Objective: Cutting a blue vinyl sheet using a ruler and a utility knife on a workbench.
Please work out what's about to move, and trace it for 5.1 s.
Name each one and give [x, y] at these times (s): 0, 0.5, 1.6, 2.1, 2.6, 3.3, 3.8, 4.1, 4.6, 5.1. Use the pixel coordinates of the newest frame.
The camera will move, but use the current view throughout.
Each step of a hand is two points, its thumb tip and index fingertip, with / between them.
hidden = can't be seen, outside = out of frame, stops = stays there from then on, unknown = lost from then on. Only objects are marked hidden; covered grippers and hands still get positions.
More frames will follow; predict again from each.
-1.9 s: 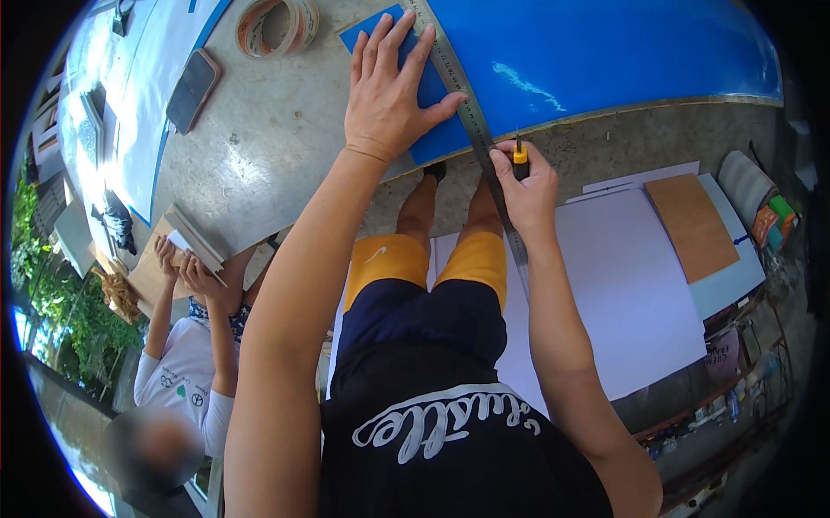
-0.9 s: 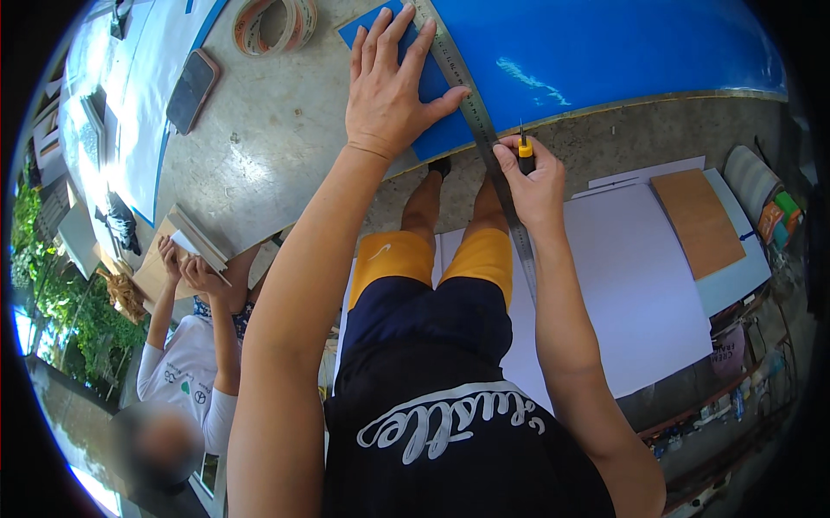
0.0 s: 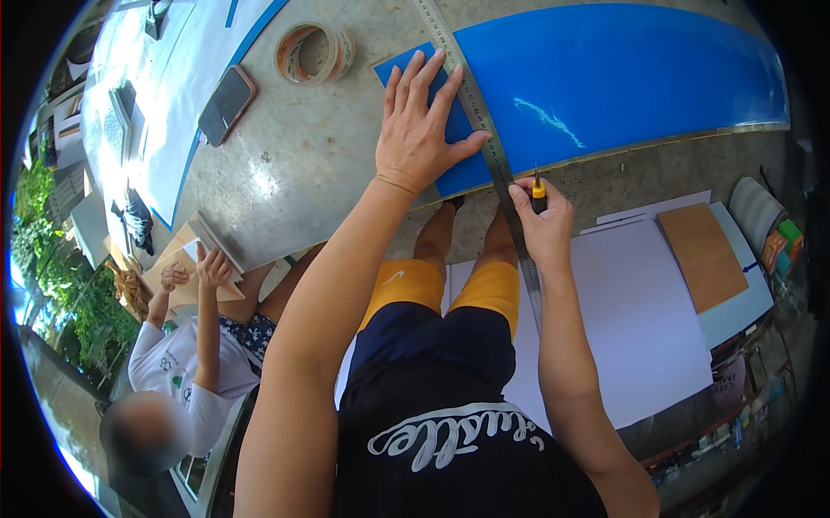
yellow and black utility knife: [538, 196] [537, 194] [538, 193] [540, 194] [557, 215] [491, 101] [492, 97] [490, 98] [490, 92] [513, 149]
right hand: [513, 186]/[517, 190] [512, 185]/[517, 189] [511, 185]/[515, 188] [512, 186]/[517, 188] [548, 225]/[559, 184] [496, 127]/[499, 76] [497, 129]/[501, 78] [496, 126]/[498, 77] [495, 124]/[500, 75] [518, 180]/[524, 130]

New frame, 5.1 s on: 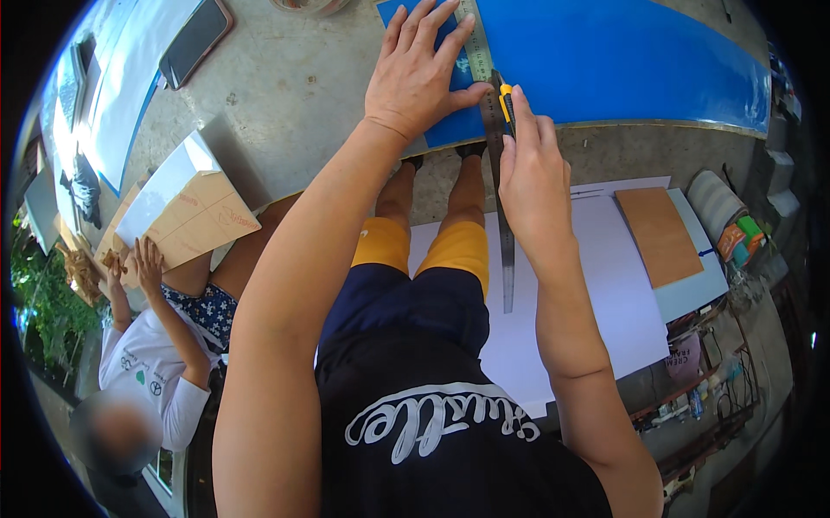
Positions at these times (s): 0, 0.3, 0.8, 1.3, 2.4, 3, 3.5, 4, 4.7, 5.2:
long steel ruler: [492, 117] [493, 117] [495, 119] [497, 120] [487, 119] [483, 118] [625, 138] [631, 6] outside outside
yellow and black utility knife: [507, 107] [512, 142] [517, 157] [522, 163] [542, 184] [538, 254] [695, 242] [764, 199] [737, 32] hidden
right hand: [509, 139]/[521, 90] [513, 171]/[523, 124] [518, 187]/[527, 139] [520, 191]/[531, 145] [528, 194]/[545, 161] [518, 246]/[530, 232] [669, 228]/[677, 213] [734, 185]/[748, 175] [722, 42]/[727, 24] [705, 48]/[706, 27]

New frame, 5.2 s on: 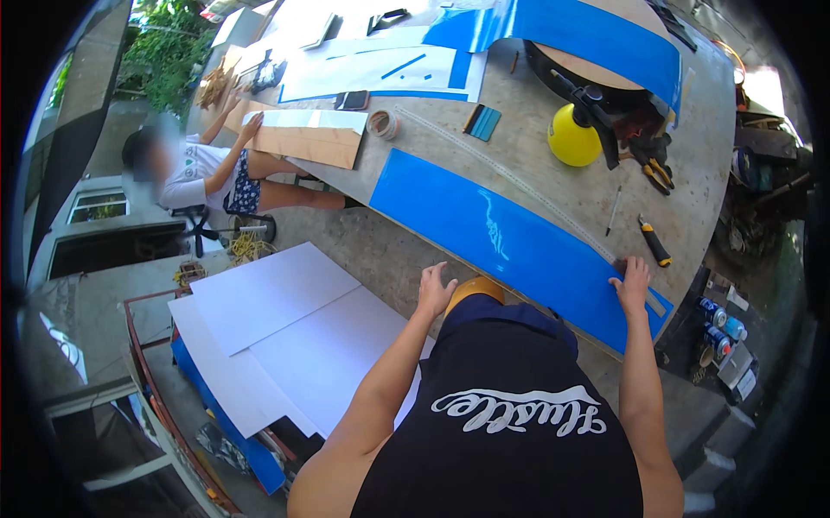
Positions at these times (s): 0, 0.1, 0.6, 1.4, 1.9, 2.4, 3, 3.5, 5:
long steel ruler: [534, 193] [530, 186] [542, 185] [536, 174] stops
left hand: [454, 281]/[443, 261] [458, 281]/[446, 261] [445, 324]/[434, 312] [405, 334]/[403, 322] [442, 399]/[434, 393] [365, 463]/[352, 465] [356, 464]/[345, 465] [342, 446]/[331, 445] [394, 358]/[399, 359]
right hand: [615, 278]/[625, 261] [621, 276]/[629, 259] [619, 264]/[624, 249] [517, 297]/[516, 288] [447, 245]/[443, 241] [425, 321]/[423, 314] [402, 332]/[400, 325] [410, 299]/[409, 292] [449, 209]/[447, 200]

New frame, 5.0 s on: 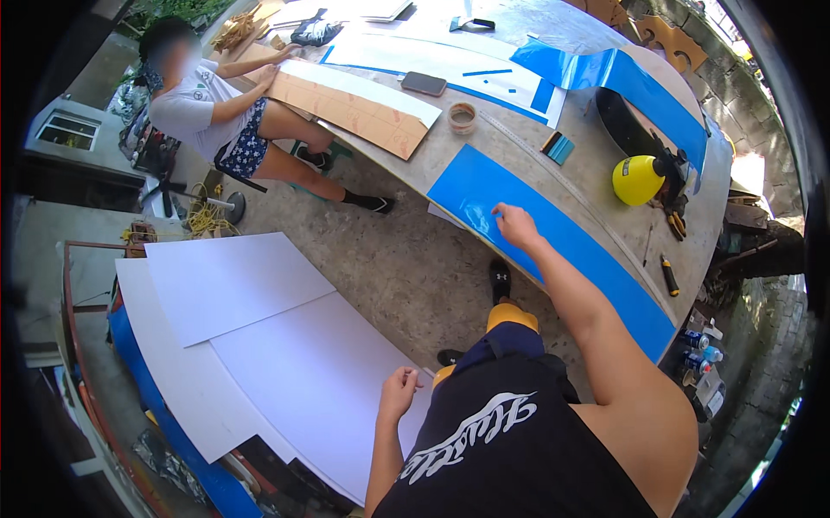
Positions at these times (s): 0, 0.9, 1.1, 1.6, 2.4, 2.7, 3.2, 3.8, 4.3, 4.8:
roll of clear tape: [463, 118] [413, 94] [274, 57] [250, 168] [483, 299] [515, 327] [532, 360] [535, 351] [529, 362] [526, 364]
left hand: [417, 373]/[418, 375] [410, 280]/[410, 273] [369, 222]/[370, 213] [235, 207]/[237, 173] [458, 300]/[481, 292] [495, 326]/[513, 317] [517, 359]/[533, 347] [522, 353]/[536, 342] [525, 330]/[517, 345] [542, 303]/[534, 335]
right hand: [496, 220]/[494, 211] [442, 124]/[431, 111] [321, 90]/[299, 75] [282, 201]/[272, 184] [481, 292]/[467, 296] [517, 318]/[518, 308] [521, 343]/[519, 334] [524, 339]/[516, 334] [550, 361]/[552, 342] [544, 359]/[544, 347]

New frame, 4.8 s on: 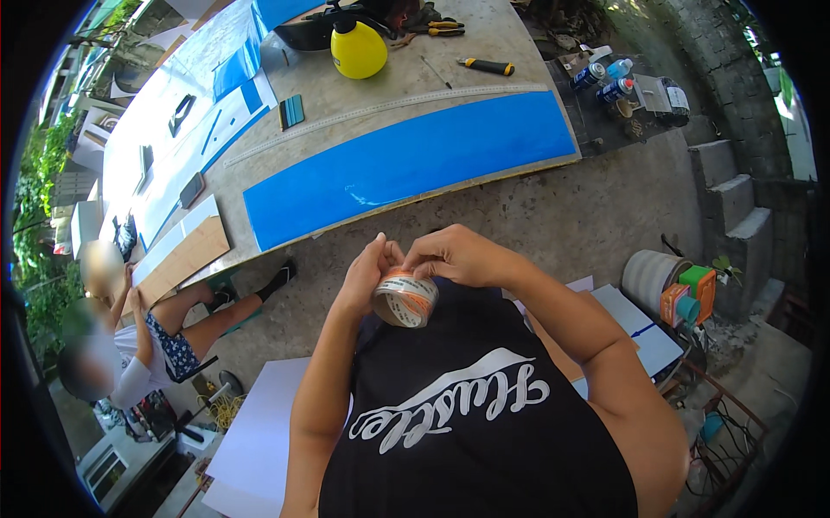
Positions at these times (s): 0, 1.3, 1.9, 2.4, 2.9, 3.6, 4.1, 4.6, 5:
roll of clear tape: [405, 298] [390, 271] [403, 259] [436, 242] [442, 227] [424, 163] [425, 168] [421, 172] [421, 174]
left hand: [379, 233]/[401, 262] [374, 201]/[394, 226] [398, 212]/[409, 223] [433, 198]/[437, 210] [449, 242]/[436, 229] [440, 165]/[424, 156] stops
right hand: [419, 274]/[407, 267] [424, 254]/[421, 249] [431, 240]/[432, 239] [463, 222]/[465, 216] [462, 221]/[462, 224] [543, 140]/[542, 142] [537, 137]/[541, 140] stops

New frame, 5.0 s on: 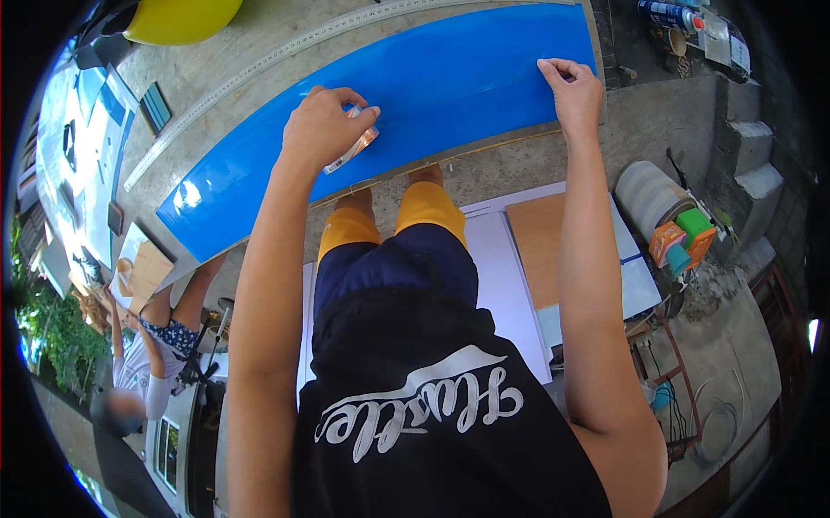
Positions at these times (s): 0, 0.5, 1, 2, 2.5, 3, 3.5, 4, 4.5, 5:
roll of clear tape: [350, 139] [350, 136] [351, 137] [353, 135] [354, 135] [362, 137] [401, 132] [386, 142] [372, 152] [363, 142]
teal and black squeegee: [154, 107] [154, 107] [154, 107] [154, 107] [154, 107] [154, 107] [154, 107] [163, 100] [199, 63] [470, 72]
left hand: [374, 112]/[358, 106] [375, 112]/[358, 106] [374, 110]/[358, 106] [378, 109]/[361, 106] [381, 109]/[362, 106] [385, 105]/[364, 103] [415, 108]/[395, 92] [405, 114]/[389, 125] [392, 115]/[380, 109] [383, 115]/[367, 110]
right hand: [538, 61]/[546, 62] [538, 60]/[546, 63] [538, 61]/[545, 64] [527, 59]/[558, 65] [496, 73]/[534, 63] [552, 54]/[585, 57] [249, 84]/[240, 73] [178, 92]/[168, 77] [238, 71]/[243, 43] [479, 80]/[495, 85]

